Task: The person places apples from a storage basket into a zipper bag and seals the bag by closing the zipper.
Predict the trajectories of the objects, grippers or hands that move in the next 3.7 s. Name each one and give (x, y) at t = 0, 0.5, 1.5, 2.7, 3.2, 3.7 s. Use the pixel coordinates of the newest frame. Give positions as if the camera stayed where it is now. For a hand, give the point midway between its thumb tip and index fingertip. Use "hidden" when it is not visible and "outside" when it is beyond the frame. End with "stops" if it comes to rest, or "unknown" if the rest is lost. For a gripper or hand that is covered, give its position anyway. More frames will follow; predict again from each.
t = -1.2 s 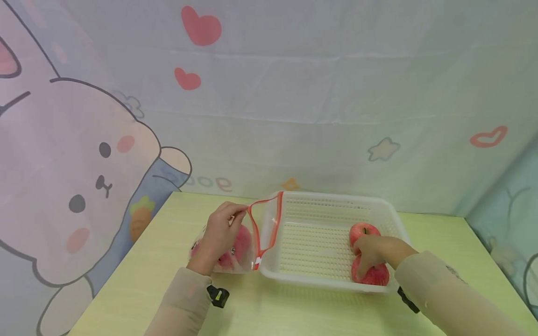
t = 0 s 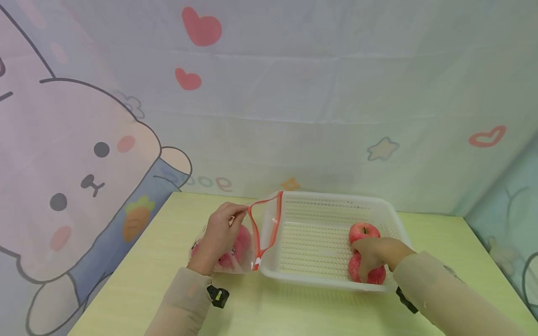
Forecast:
pinkish-red streaked apple: (367, 270) (365, 267) (353, 255) (340, 245) (334, 242) (329, 237)
right hand: (350, 262) (349, 261) (339, 250) (330, 238) (325, 236) (319, 231)

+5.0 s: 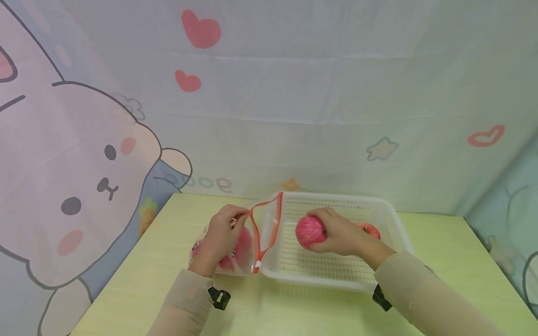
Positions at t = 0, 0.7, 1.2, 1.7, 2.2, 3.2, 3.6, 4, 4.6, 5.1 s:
pinkish-red streaked apple: (312, 232) (304, 230) (297, 229) (292, 229) (284, 229) (273, 231) (271, 229) (270, 228) (264, 221) (250, 226)
right hand: (305, 227) (297, 226) (291, 226) (287, 225) (279, 226) (270, 225) stops

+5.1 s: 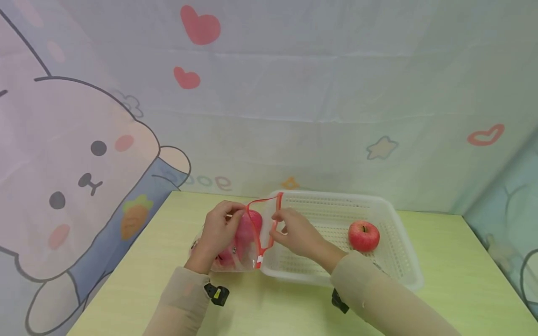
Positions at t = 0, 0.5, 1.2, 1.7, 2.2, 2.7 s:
right hand: (270, 222) (275, 226) (285, 227) (298, 226) (309, 224) (316, 221)

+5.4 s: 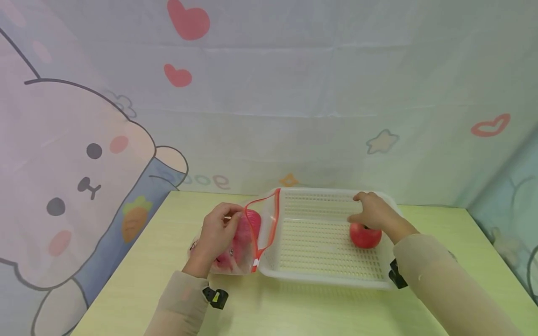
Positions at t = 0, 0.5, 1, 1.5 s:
right hand: (344, 206) (348, 219) (352, 225) (353, 229)

